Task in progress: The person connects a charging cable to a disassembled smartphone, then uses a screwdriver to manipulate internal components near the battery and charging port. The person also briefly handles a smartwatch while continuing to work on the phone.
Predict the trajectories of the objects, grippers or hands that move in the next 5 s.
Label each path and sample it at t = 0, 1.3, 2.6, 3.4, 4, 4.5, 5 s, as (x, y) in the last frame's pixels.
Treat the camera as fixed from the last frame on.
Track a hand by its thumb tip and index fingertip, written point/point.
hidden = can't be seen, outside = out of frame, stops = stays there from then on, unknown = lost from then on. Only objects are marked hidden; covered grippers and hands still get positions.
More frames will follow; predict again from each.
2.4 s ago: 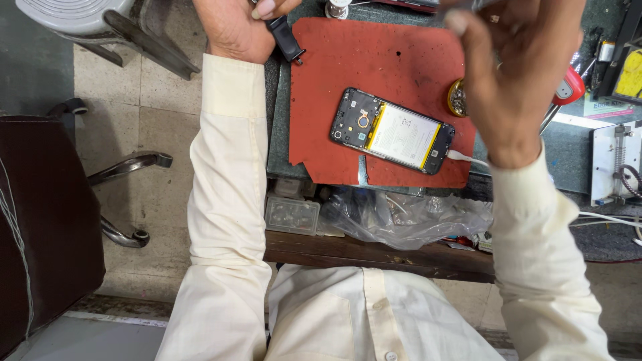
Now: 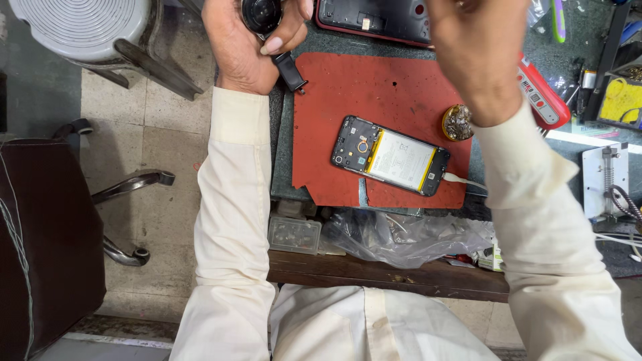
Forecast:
black smartwatch: (264, 18) (265, 24) (282, 58) stops
silver precision screwdriver with red cap: hidden (431, 37) (408, 126) hidden hidden hidden hidden
left hand: outside/(294, 22) outside/(290, 20) outside/(249, 37) outside/(253, 37) unknown
right hand: outside/(440, 1) (407, 47)/(442, 22) (395, 126)/(427, 114) (352, 139)/(354, 113) (356, 133)/(349, 109) (404, 34)/(431, 28) unknown

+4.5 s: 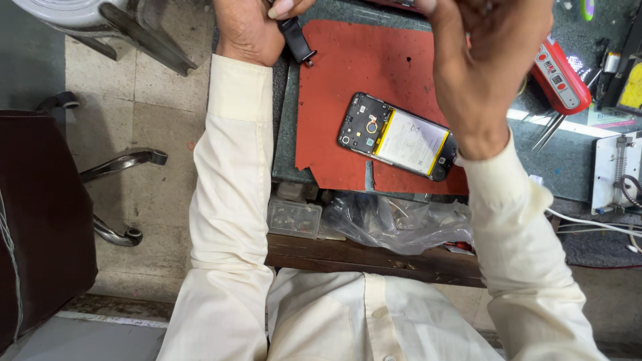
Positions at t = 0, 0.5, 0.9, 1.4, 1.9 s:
black smartwatch: (290, 32) (290, 33) (296, 36) (302, 42) (312, 37)

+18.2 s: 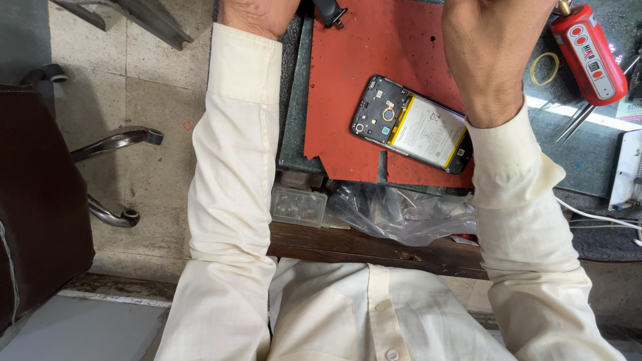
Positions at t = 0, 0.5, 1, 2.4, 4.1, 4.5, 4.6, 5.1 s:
silver precision screwdriver with red cap: hidden hidden (528, 38) (500, 9) (511, 20) (510, 15) (523, 14) (532, 89)

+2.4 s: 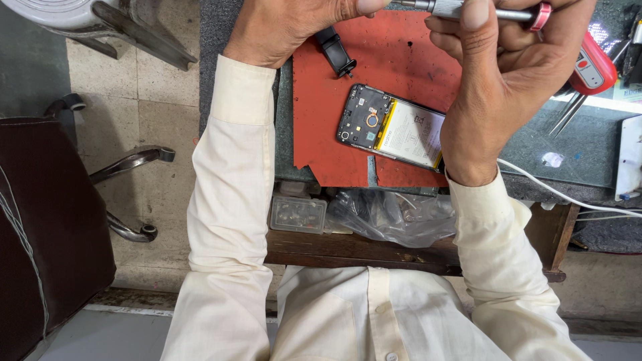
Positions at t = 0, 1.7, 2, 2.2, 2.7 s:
silver precision screwdriver with red cap: (456, 8) (463, 18) (460, 14) (473, 12) (485, 83)
right hand: outside (453, 13)/(506, 10) (466, 13)/(531, 2) (478, 16)/(554, 0) (477, 75)/(559, 54)

